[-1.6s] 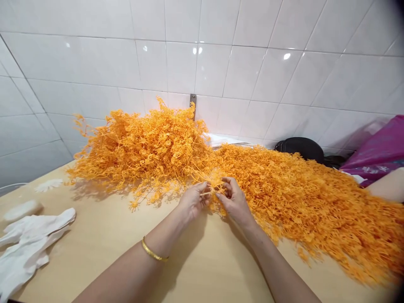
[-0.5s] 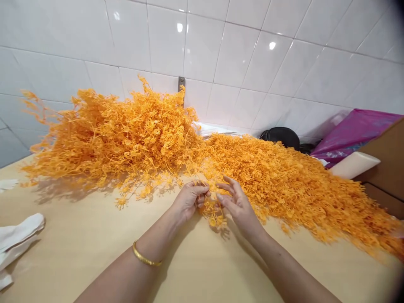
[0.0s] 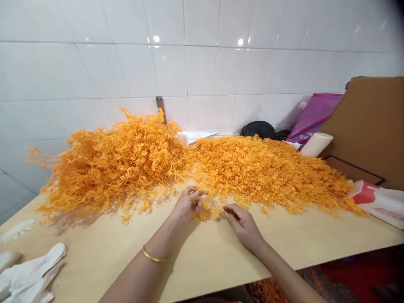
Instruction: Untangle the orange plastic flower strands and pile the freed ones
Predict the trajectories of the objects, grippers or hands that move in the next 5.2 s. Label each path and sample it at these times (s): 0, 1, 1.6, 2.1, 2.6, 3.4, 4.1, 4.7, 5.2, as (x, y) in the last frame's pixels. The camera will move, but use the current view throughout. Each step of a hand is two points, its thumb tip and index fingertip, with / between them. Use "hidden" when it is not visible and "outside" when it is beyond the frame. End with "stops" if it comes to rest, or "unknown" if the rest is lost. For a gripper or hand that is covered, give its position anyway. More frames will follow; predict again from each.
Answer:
orange plastic flower strand: (210, 207) (207, 201) (205, 187) (194, 188) (193, 183) (197, 188) (194, 187) stops
left hand: (202, 191)/(197, 192) (210, 195)/(208, 195) (199, 191)/(199, 189) (191, 186)/(192, 188) (191, 188)/(190, 185) (200, 193)/(199, 191) (194, 189)/(191, 191) (190, 185)/(189, 188) (190, 186)/(187, 187)
right hand: (229, 214)/(224, 212) (210, 179)/(212, 187) (217, 177)/(214, 177) (205, 197)/(203, 198) (205, 211)/(199, 213) (205, 184)/(202, 185) (235, 164)/(234, 164) (195, 189)/(199, 197) (209, 180)/(211, 185)

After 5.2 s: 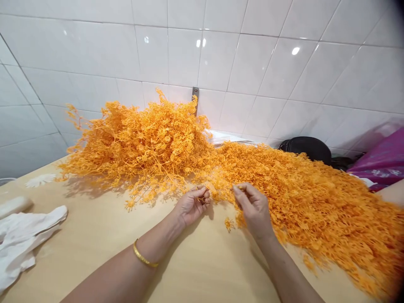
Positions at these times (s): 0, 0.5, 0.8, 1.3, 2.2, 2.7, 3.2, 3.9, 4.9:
orange plastic flower strand: (211, 190) (217, 195) (215, 193) (219, 194) (208, 188) (190, 196) (205, 188) (205, 190) (214, 197)
left hand: (208, 190)/(204, 191) (219, 199)/(215, 201) (221, 197)/(218, 202) (223, 198)/(221, 194) (211, 190)/(214, 195) (219, 198)/(219, 199) (211, 190)/(205, 189) (221, 195)/(213, 196) (225, 200)/(217, 207)

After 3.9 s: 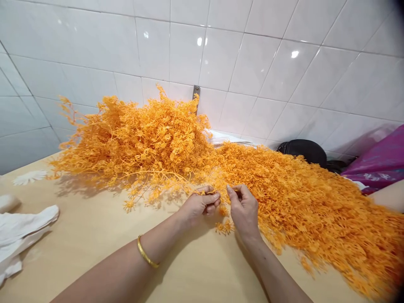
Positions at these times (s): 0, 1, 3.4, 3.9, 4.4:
orange plastic flower strand: (205, 190) (214, 197) (205, 199) (237, 189) (269, 179)
left hand: (221, 196)/(213, 196) (225, 201)/(217, 208) unknown
right hand: (229, 188)/(231, 196) (226, 191)/(227, 205) (205, 207)/(207, 206) unknown

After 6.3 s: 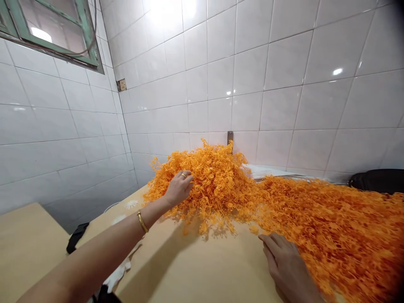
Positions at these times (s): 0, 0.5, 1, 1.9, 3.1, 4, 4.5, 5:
orange plastic flower strand: (208, 222) (196, 218) (200, 230) (264, 300) (266, 230) (268, 242) (266, 243) (274, 248)
left hand: (192, 183)/(195, 181) (195, 174)/(196, 171) (191, 178)/(191, 175) (193, 179)/(191, 179) (261, 221)/(254, 215) (271, 234)/(270, 233) (267, 238)/(269, 234) (280, 247)/(282, 248)
right hand: (264, 246)/(256, 238) (202, 201)/(203, 199) (214, 218)/(221, 230) (300, 296)/outside (290, 236)/(283, 233) (289, 244)/(281, 245) (275, 246)/(276, 248) (282, 242)/(281, 247)

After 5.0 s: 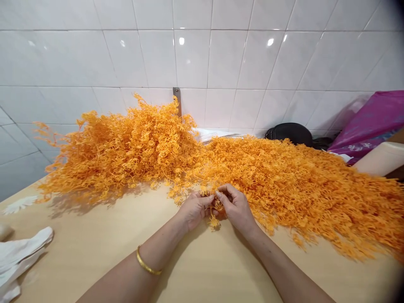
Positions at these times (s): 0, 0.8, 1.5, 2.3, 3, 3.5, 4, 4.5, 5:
orange plastic flower strand: (212, 199) (211, 200) (206, 194) (208, 194) (203, 190) (203, 195) (212, 196) (211, 199) (217, 197)
left hand: (216, 197)/(218, 197) (219, 194)/(221, 196) (207, 187)/(207, 187) (205, 185)/(206, 187) (200, 185)/(202, 187) (212, 192)/(209, 199) (217, 202)/(215, 213) (215, 198)/(210, 209) (218, 195)/(220, 203)
right hand: (218, 192)/(217, 197) (222, 185)/(219, 195) (228, 183)/(228, 179) (217, 188)/(218, 196) (225, 185)/(224, 185) (206, 222)/(224, 227) (217, 196)/(212, 184) (266, 171)/(261, 181) (225, 188)/(220, 191)

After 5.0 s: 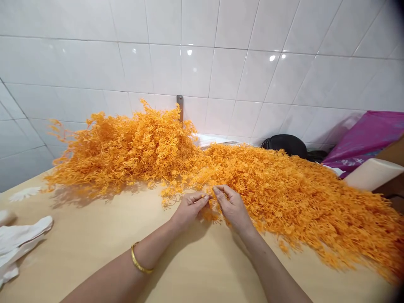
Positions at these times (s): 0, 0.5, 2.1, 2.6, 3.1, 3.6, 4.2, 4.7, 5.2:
orange plastic flower strand: (208, 199) (205, 200) (204, 198) (206, 201) (193, 201) (185, 196) (185, 195) (198, 191) (193, 198)
left hand: (209, 197)/(211, 204) (204, 192)/(209, 197) (205, 197)/(207, 196) (204, 188)/(213, 202) unknown

